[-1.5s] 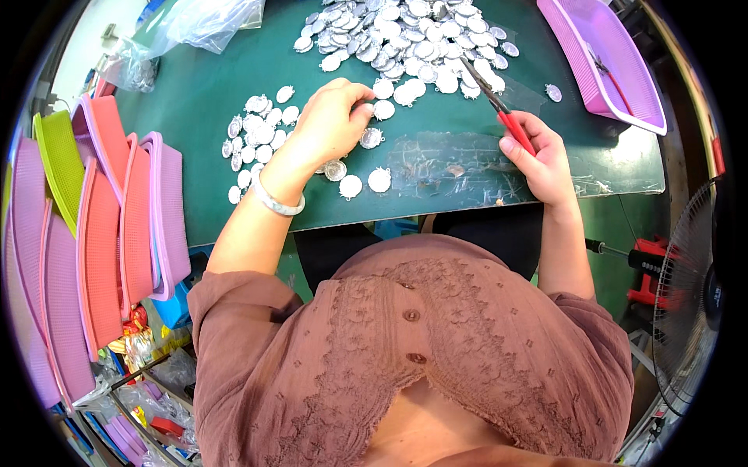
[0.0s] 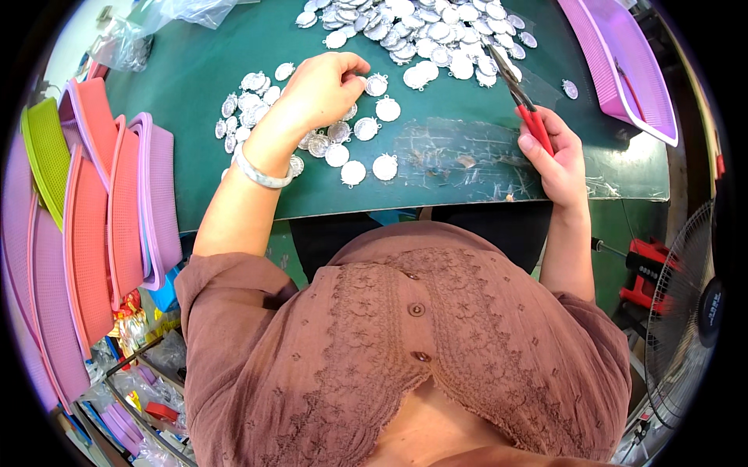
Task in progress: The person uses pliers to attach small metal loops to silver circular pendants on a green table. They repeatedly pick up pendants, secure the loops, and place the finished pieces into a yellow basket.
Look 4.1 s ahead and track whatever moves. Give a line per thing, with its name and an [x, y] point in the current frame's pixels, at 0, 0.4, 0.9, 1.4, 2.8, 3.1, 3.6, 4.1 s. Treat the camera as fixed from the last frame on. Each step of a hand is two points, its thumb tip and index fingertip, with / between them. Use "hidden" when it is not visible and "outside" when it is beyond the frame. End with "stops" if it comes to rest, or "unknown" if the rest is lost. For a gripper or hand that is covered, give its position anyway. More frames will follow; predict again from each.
red-handled pliers: [524, 105] [525, 106] [524, 106] [525, 109] [536, 111] [543, 117] [549, 120] [549, 120]
silver round pendant: [415, 78] [415, 78] [415, 78] [418, 74] [416, 109] stops
left hand: [361, 82]/[362, 71] [360, 90]/[358, 82] [384, 80]/[380, 68] [408, 92]/[388, 84] [330, 73]/[327, 70] [335, 68]/[332, 65] [316, 112]/[319, 98] [300, 180]/[285, 141]
right hand: [518, 137]/[517, 114] [518, 138]/[517, 113] [518, 139]/[517, 114] [518, 141]/[518, 116] [543, 142]/[554, 107] [558, 148]/[569, 102] [592, 180]/[608, 167] [600, 235]/[598, 243]

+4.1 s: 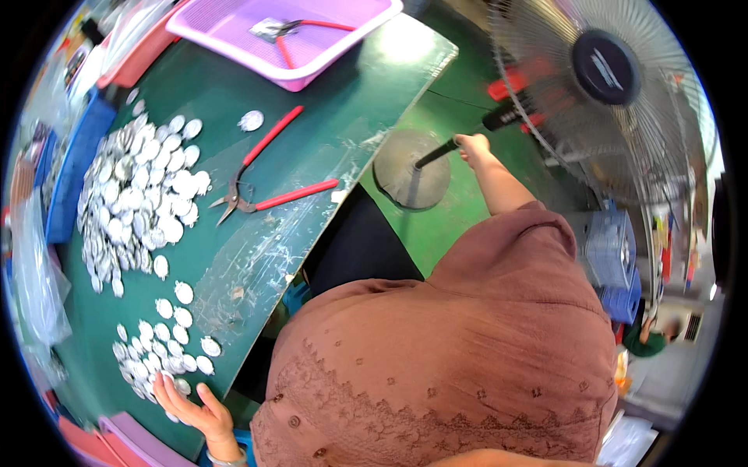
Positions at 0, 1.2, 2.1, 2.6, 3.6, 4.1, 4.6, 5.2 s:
black pedestal fan: [596, 76] [598, 98] [604, 103] [611, 102] stops
silver round pendant: [160, 266] [160, 266] [160, 266] [160, 266] [176, 264] [174, 270] stops
left hand: [195, 386]/[163, 376] [204, 379]/[170, 363] [206, 375]/[171, 359] [196, 369]/[171, 354] [137, 291]/[132, 274] [151, 302]/[151, 286] stops
right hand: [456, 138]/[461, 144] [484, 119]/[485, 127] [459, 135]/[462, 142] [420, 142]/[425, 133] [186, 263]/[172, 248] [184, 268]/[166, 252] [181, 270]/[164, 261] [182, 279]/[170, 258]

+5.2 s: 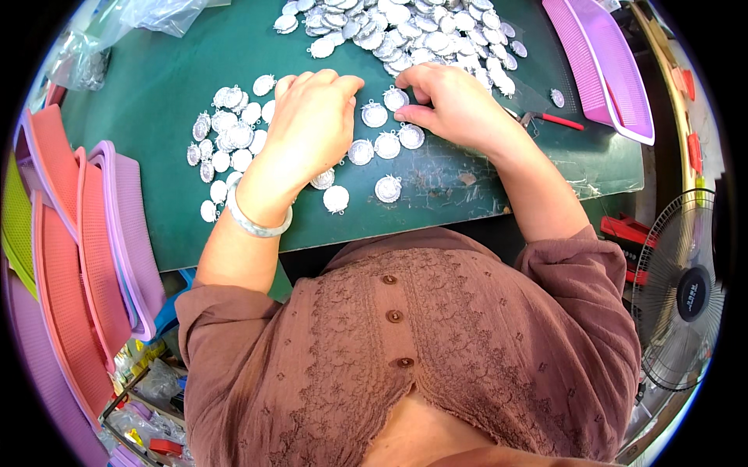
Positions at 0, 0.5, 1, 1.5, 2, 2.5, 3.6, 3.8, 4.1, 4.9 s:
red-handled pliers: [540, 118] [540, 118] [533, 136] [535, 136] [457, 109] [447, 101] [447, 114] [448, 115] [449, 110] [513, 137]
silver round pendant: [395, 98] [382, 94] [370, 87] [384, 92] [371, 75] [369, 71] [375, 83] [374, 85] [374, 82] [375, 112]
left hand: [348, 99]/[359, 88] [376, 112]/[375, 85] [371, 87]/[376, 89] [386, 93]/[395, 92] [377, 74]/[386, 77] [373, 71]/[382, 77] [384, 90]/[393, 102] [385, 91]/[399, 101] [383, 88]/[398, 94] [365, 123]/[351, 112]
right hand: [402, 112]/[404, 87] [388, 104]/[397, 96] [535, 163]/[549, 112] [547, 156]/[546, 124] [450, 130]/[458, 113] [442, 123]/[455, 114] [441, 133]/[456, 139] [442, 137]/[458, 144] [443, 135]/[457, 136] [515, 159]/[530, 109]

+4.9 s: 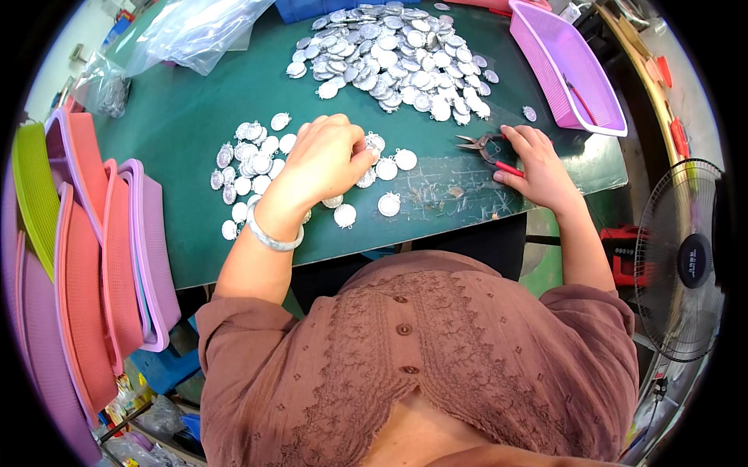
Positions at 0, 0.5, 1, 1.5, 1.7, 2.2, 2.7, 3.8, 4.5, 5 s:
silver round pendant: [374, 142] [372, 143] [372, 143] [359, 153] hidden hidden hidden hidden hidden hidden
bunch of silver pendants: [255, 163] [255, 163] [255, 163] [270, 171] [295, 173] [290, 171] stops
left hand: [366, 152]/[354, 144] [375, 109]/[378, 80] [370, 162]/[375, 122] [359, 214]/[359, 160] [338, 225]/[312, 156] [303, 227]/[261, 165] [303, 223]/[264, 169] outside unknown
right hand: [499, 174]/[506, 127] [491, 163]/[507, 123] [490, 168]/[509, 124] [467, 181]/[475, 135] [411, 217]/[396, 162] [357, 193]/[334, 157] [517, 119]/[525, 91] [382, 213]/[343, 183] [398, 199]/[357, 189] [394, 213]/[353, 202]

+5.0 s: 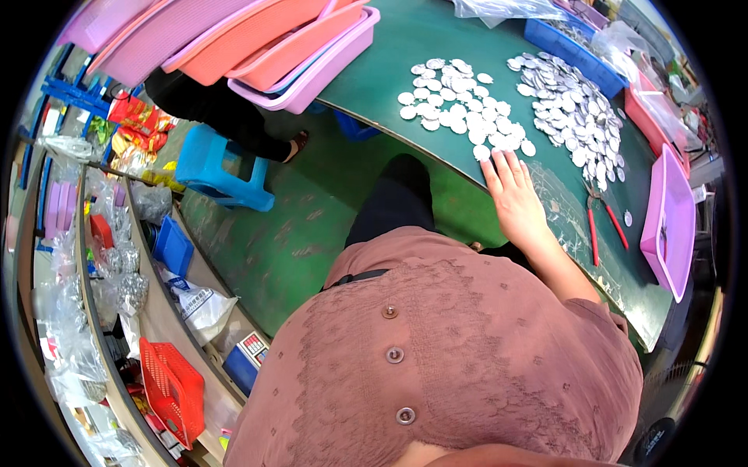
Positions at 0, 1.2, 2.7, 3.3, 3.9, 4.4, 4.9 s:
yellow plastic basket: hidden hidden [357, 163] [367, 161] [387, 168] [387, 171] [394, 178]
bunch of silver pendants: [462, 105] [462, 105] [462, 105] [462, 105] [451, 114] [440, 128] [457, 141]
right hand: [502, 193]/[486, 159] [495, 195]/[482, 162] [392, 217]/[382, 165] [398, 207]/[402, 202] [417, 88]/[424, 59] [388, 142]/[382, 112] [452, 93]/[465, 68]

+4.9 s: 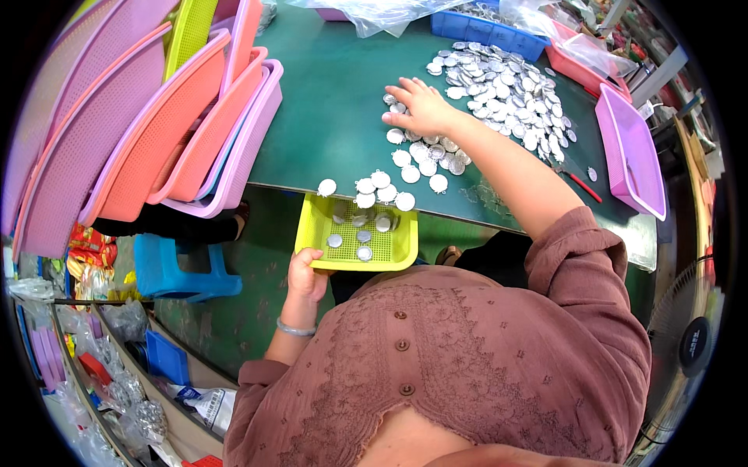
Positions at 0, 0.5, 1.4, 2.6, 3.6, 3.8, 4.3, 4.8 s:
yellow plastic basket: [356, 233] [363, 233] [381, 239] [324, 250] [326, 100] [322, 75] [353, 70] [353, 70]
bunch of silver pendants: [403, 169] [389, 187] [405, 176] [356, 250] [353, 89] [343, 66] [371, 62] [371, 62]
left hand: [315, 249]/[323, 231] [321, 247]/[330, 227] [337, 246]/[345, 225] [281, 283]/[290, 261] [260, 130]/[276, 119] [266, 96]/[279, 91] [411, 157]/[411, 126] [446, 155]/[446, 119]
right hand: [383, 122]/[387, 90] [346, 173]/[335, 138] [436, 169]/[435, 133] [352, 255]/[335, 225] [515, 111]/[514, 91] [520, 88]/[524, 66] [489, 99]/[495, 76] [480, 140]/[472, 116]

